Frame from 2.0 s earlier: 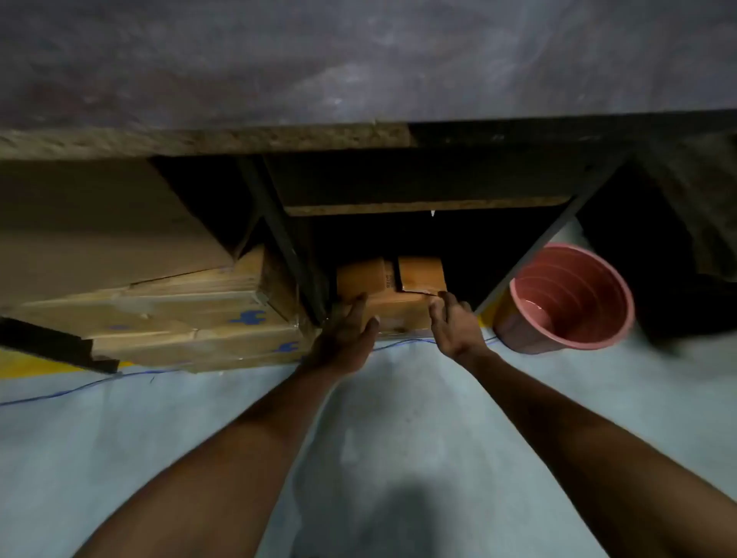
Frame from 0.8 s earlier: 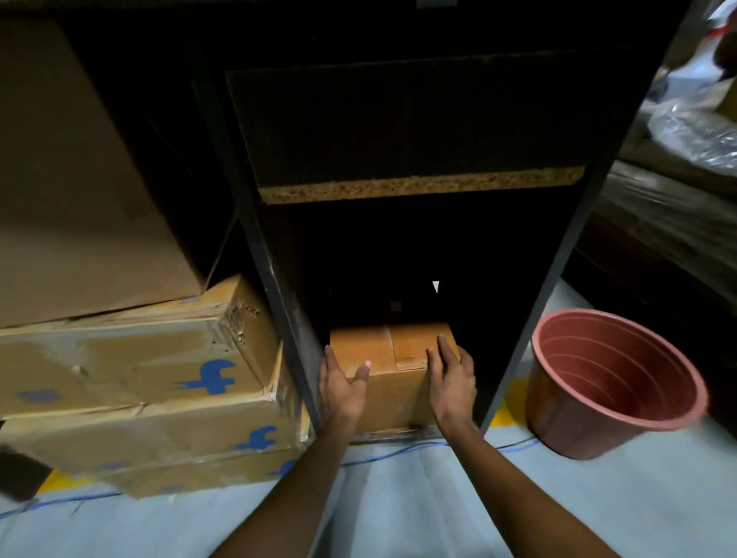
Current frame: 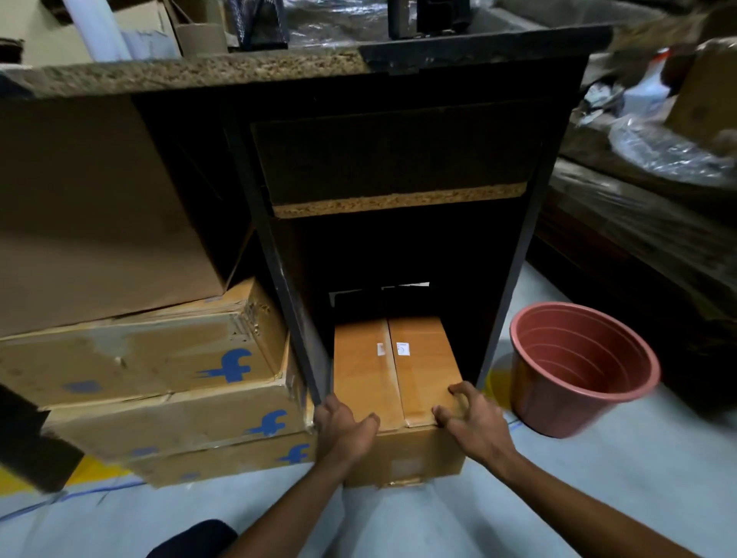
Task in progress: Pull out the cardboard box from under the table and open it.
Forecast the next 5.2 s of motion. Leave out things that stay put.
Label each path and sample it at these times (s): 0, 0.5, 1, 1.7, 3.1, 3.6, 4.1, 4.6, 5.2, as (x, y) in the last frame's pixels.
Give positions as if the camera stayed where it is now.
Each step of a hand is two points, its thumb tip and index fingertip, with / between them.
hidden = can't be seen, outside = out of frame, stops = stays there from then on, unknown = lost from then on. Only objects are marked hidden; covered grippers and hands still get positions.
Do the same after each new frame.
brown cardboard box: (397, 397) (398, 400) (398, 408) (402, 412) (412, 446) (413, 465) (418, 493) (418, 481) outside
left hand: (375, 413)/(336, 395) (389, 390)/(344, 357) (394, 417)/(346, 378) (388, 384)/(354, 358) (398, 447)/(360, 399) (405, 458)/(361, 409) (416, 492)/(361, 431) (433, 495)/(360, 427) outside/(364, 479)
right hand: (435, 411)/(451, 395) (413, 385)/(446, 356) (416, 413)/(448, 378) (404, 390)/(442, 357) (418, 439)/(454, 404) (418, 455)/(456, 402) (423, 489)/(459, 417) (423, 495)/(459, 418) (441, 545)/(471, 473)

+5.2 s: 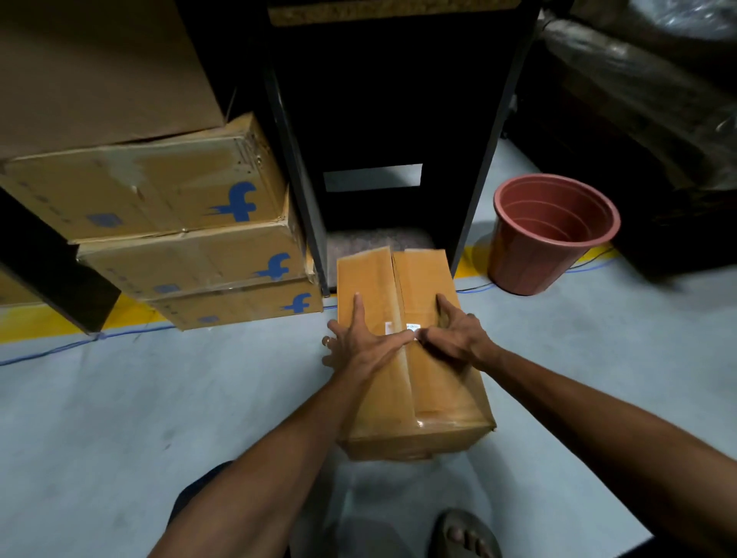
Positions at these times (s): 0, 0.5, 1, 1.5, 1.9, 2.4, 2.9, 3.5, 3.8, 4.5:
brown cardboard box: (409, 351) (410, 362) (388, 363) (389, 361) (390, 360) (400, 363) (407, 361) (408, 361) (407, 363) (405, 371)
left hand: (421, 335)/(358, 292) (363, 317)/(343, 293) (280, 325)/(296, 308) (323, 354)/(313, 316) (333, 354)/(325, 315) (347, 357)/(335, 315) (341, 360)/(328, 326) (346, 360)/(326, 324) (351, 364)/(342, 331) (368, 470)/(367, 404)
right hand: (417, 331)/(445, 291) (393, 363)/(444, 303) (400, 363)/(445, 304) (403, 362)/(443, 307) (411, 356)/(397, 320) (473, 342)/(461, 298) (490, 357)/(495, 330) (479, 349)/(485, 336) (461, 339)/(477, 369) (458, 478)/(431, 467)

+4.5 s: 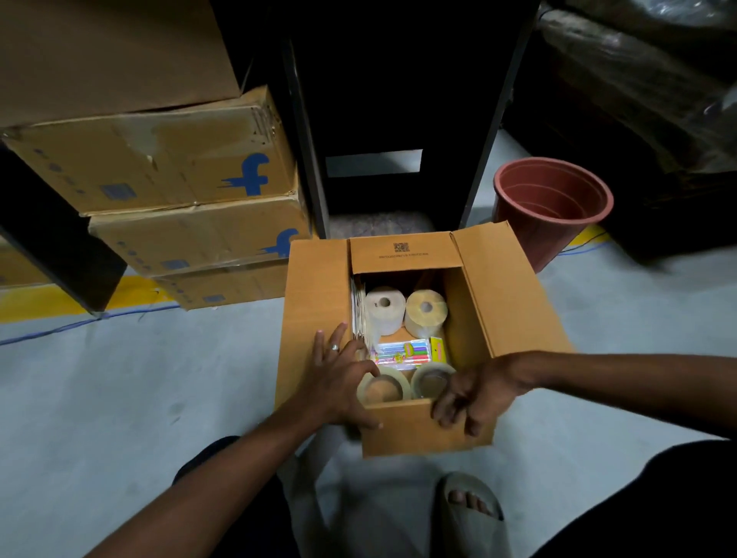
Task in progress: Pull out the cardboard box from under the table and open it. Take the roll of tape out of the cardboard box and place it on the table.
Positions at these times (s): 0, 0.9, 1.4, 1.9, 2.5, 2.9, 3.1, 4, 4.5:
large clear tape roll: (383, 388) (383, 388) (383, 388) (383, 388) (383, 388) (390, 388) (390, 389) (392, 375) (395, 326)
large clear tape roll: (434, 382) (434, 382) (434, 382) (434, 382) (434, 382) (433, 384) (434, 387) (436, 365) (439, 312)
left hand: (380, 428)/(376, 369) (359, 322)/(341, 288) (354, 297)/(341, 269) (355, 293)/(341, 269) (396, 346)/(401, 322) (396, 396)/(391, 360) (402, 401)/(391, 358) (411, 400)/(391, 348) (416, 362)/(391, 300)
right hand: (467, 430)/(440, 424) (420, 318)/(391, 289) (415, 286)/(399, 234) (408, 271)/(409, 227) (440, 337)/(432, 323) (418, 387)/(420, 364) (424, 386)/(421, 360) (429, 381)/(425, 344) (444, 337)/(423, 280)

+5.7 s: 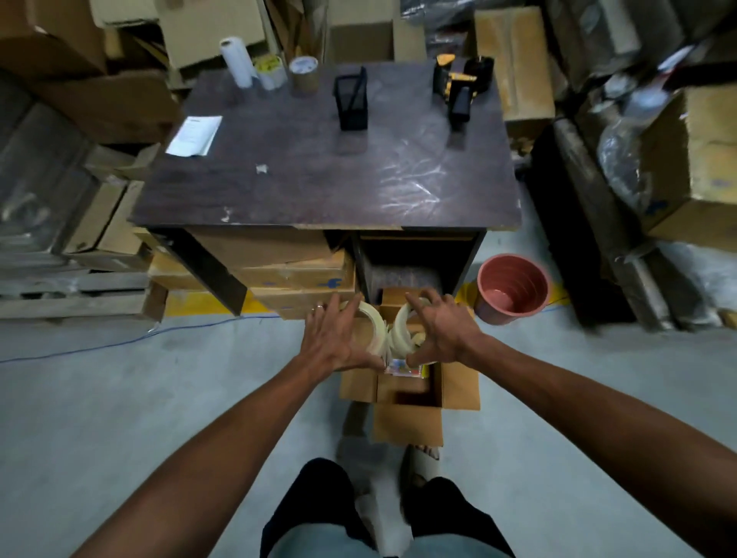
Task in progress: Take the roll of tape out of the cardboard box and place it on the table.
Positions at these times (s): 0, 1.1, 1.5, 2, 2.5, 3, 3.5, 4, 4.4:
large clear tape roll: (362, 331) (295, 192) stops
large clear tape roll: (416, 330) (352, 198) (337, 187) (338, 190) (328, 182) stops
left hand: (385, 368)/(358, 296) (301, 205)/(290, 156) (295, 193)/(283, 152) (291, 192)/(280, 146) (238, 153)/(239, 144) (217, 116)/(220, 109) (207, 82)/(208, 77) (222, 88)/(223, 84) (224, 88)/(225, 83)
right hand: (406, 367)/(408, 296) (321, 201)/(343, 154) (304, 192)/(322, 144) (304, 191)/(321, 145) (280, 154)/(298, 145) (250, 137)/(259, 119) (240, 102)/(251, 91) (255, 99)/(264, 93) (253, 95)/(262, 90)

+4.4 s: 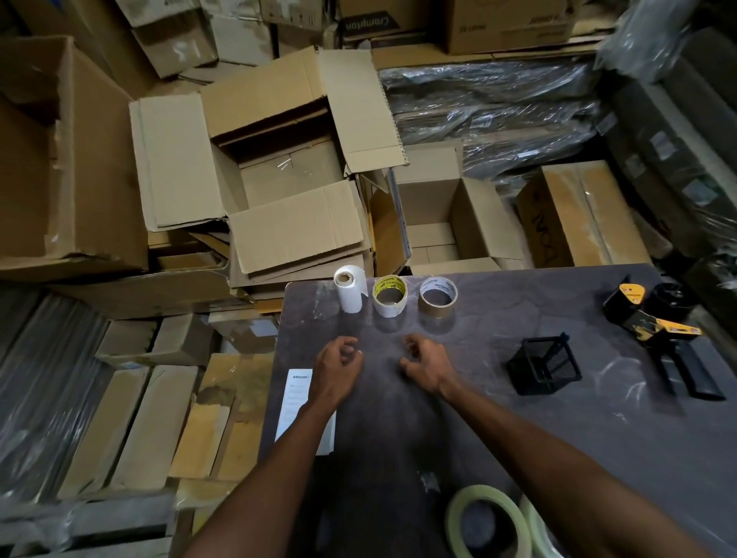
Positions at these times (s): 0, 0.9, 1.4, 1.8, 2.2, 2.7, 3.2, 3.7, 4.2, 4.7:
white label roll: (350, 289) (350, 289) (349, 286) (350, 289) (348, 297) (351, 313) (343, 307) stops
thin tape roll with yellow core: (390, 296) (390, 296) (390, 293) (391, 293) (387, 301) (393, 314) (393, 312) stops
left hand: (359, 354)/(356, 343) (353, 314)/(328, 292) (363, 307)/(338, 280) (356, 301)/(339, 285) (356, 305)/(339, 293) (358, 322)/(342, 306) (350, 316)/(333, 301) stops
right hand: (401, 362)/(404, 343) (385, 331)/(396, 297) (386, 328)/(394, 294) (388, 315)/(391, 302) (389, 317)/(391, 310) (398, 333)/(400, 326) (398, 329)/(400, 321) (390, 324)/(392, 319) (388, 323)/(392, 313) (390, 328)/(392, 321)

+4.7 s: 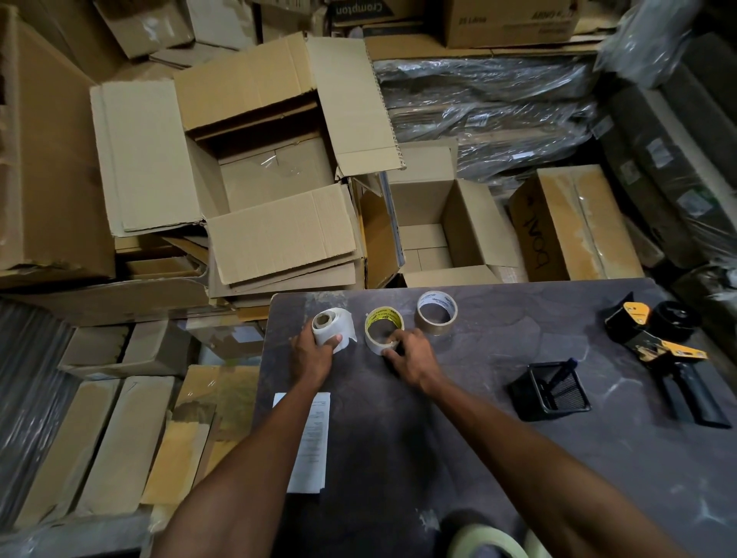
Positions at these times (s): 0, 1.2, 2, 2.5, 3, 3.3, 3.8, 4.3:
large clear tape roll: (488, 547) (488, 547) (488, 547) (488, 547) (488, 547) (488, 547) (488, 547) outside
large clear tape roll: (539, 548) (539, 548) (539, 548) (539, 548) (539, 548) (539, 548) (554, 548) (560, 544)
white label roll: (330, 329) (392, 395) (588, 487) (684, 512) (682, 507) stops
thin tape roll with yellow core: (383, 329) (454, 403) (645, 500) (726, 525) (724, 520) stops
left hand: (341, 339)/(319, 324) (404, 411)/(383, 379) (606, 512)/(574, 462) (692, 534)/(660, 492) (689, 538)/(661, 494) (668, 553)/(645, 488) (572, 544)/(559, 527) outside/(519, 543)
right hand: (385, 351)/(388, 343) (450, 437)/(458, 430) (645, 541)/(653, 540) (723, 556)/(730, 548) outside/(727, 534) outside outside outside/(596, 534)

